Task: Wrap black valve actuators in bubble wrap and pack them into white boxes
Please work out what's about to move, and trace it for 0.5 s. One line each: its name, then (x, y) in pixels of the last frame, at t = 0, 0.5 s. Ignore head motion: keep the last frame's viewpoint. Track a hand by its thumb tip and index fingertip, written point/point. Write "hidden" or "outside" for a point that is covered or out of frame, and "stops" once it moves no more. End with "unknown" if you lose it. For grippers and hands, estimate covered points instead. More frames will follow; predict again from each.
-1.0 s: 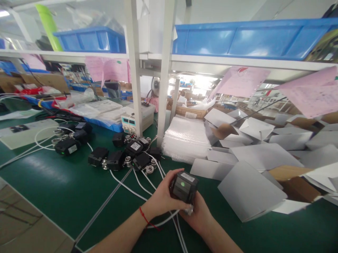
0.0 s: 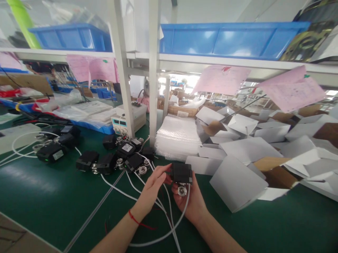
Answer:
right hand: (189, 169)/(176, 177) (181, 171)/(174, 173)

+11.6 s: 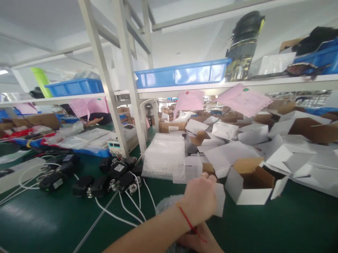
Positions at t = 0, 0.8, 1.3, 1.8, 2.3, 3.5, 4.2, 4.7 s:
black valve actuator with white cable: (174, 218) (185, 205) (175, 221) (174, 218) (174, 216) hidden hidden hidden
bubble wrap bag: (170, 211) (184, 204) (175, 221) (184, 208) (174, 214) hidden hidden hidden
small white cardboard box: (212, 195) (176, 231) (167, 229) (179, 211) (175, 220) (172, 223) (172, 226) (182, 241)
left hand: (209, 192)/(213, 186) (158, 212)/(162, 219) (150, 210)/(160, 210) (187, 231)/(186, 222) (159, 226)/(161, 210) (168, 230)/(180, 213) (165, 232)/(178, 228) outside/(169, 202)
right hand: (169, 234)/(170, 210) (200, 221)/(186, 188) (189, 237)/(171, 202) (187, 239)/(187, 231) (184, 200)/(179, 196) (184, 235)/(168, 217) (183, 239)/(170, 216) (194, 207)/(185, 212)

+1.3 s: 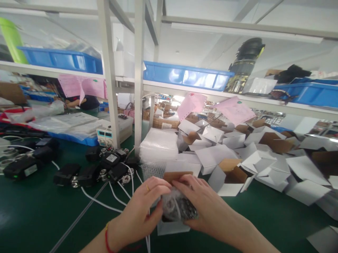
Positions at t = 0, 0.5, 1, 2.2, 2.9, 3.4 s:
bubble wrap bag: (178, 205) (180, 197) (174, 201) hidden hidden hidden
small white cardboard box: (175, 211) (177, 199) (174, 205) (172, 210) (172, 212) (181, 220)
left hand: (157, 196)/(168, 196) (181, 216)/(181, 208) (160, 211)/(163, 197) (168, 214)/(180, 199) (164, 217)/(177, 212) (168, 232)/(170, 190)
right hand: (187, 219)/(173, 190) (183, 221)/(183, 215) (184, 189)/(175, 187) (179, 219)/(168, 203) (178, 223)/(170, 203) (194, 195)/(181, 200)

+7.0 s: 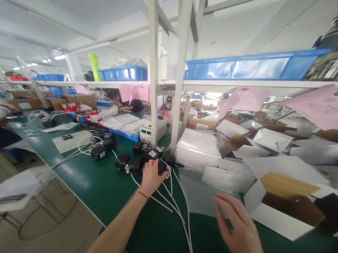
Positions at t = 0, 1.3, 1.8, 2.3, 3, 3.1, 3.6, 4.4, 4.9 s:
black valve actuator with white cable: (160, 167) (192, 205) (190, 208) (188, 213) (195, 207) (195, 207) (197, 208) (200, 211) (193, 212)
left hand: (163, 172)/(159, 161) (188, 217)/(183, 191) (184, 211)/(183, 197) (191, 228)/(187, 199) (190, 221)/(188, 199) (189, 220)/(187, 199) (186, 211)/(188, 197) (187, 212)/(188, 202) (183, 204)/(184, 194)
right hand: (221, 208)/(215, 201) (194, 220)/(194, 194) (190, 226)/(192, 203) (191, 227)/(192, 205) (193, 219)/(195, 196) (195, 216)/(194, 196) (205, 200)/(192, 204) (207, 198)/(192, 199) (206, 208)/(197, 195)

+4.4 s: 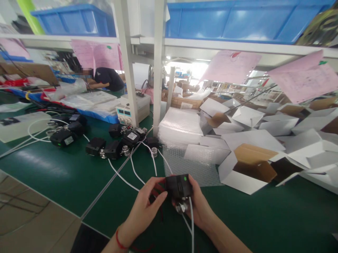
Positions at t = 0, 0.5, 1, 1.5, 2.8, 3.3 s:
black valve actuator with white cable: (178, 188) (171, 191) (161, 186) (167, 187) (154, 195) (161, 189)
left hand: (165, 192)/(167, 182) (161, 185)/(163, 174) (150, 173)/(163, 176) (166, 184)/(159, 171) (162, 193)/(156, 183) (160, 176)/(159, 177)
right hand: (186, 175)/(172, 177) (184, 185)/(176, 173) (161, 212)/(169, 177) (177, 197)/(170, 197) unknown

